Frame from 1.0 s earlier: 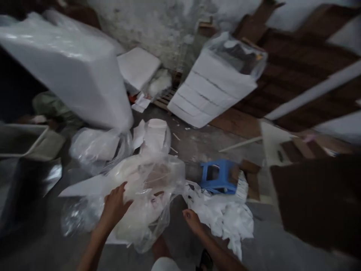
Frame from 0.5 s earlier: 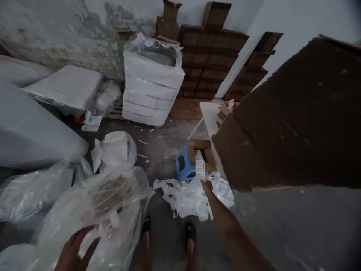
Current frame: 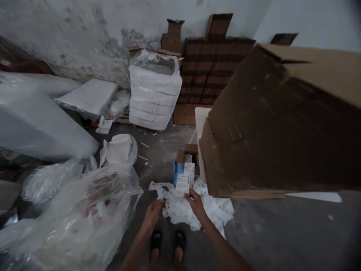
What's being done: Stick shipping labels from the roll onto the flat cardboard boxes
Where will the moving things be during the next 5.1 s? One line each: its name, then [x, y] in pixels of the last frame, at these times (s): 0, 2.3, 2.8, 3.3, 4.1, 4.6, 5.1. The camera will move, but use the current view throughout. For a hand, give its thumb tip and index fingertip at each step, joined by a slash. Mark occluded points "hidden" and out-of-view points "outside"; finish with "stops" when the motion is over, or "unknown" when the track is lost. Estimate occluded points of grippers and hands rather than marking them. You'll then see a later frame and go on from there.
strip of white shipping labels: [184, 182] hidden hidden [336, 175] [276, 131] [269, 158] [305, 119]
flat brown cardboard box: [322, 69] outside outside outside outside outside hidden

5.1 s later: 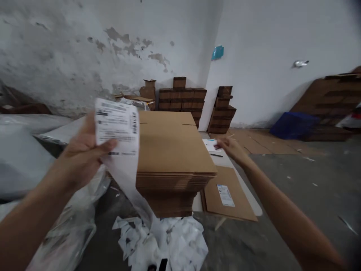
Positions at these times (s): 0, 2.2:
strip of white shipping labels: [121, 151] [144, 149]
left hand: [124, 143]/[120, 116] [150, 128]/[151, 120]
right hand: [205, 131]/[205, 129] [212, 120]/[219, 108]

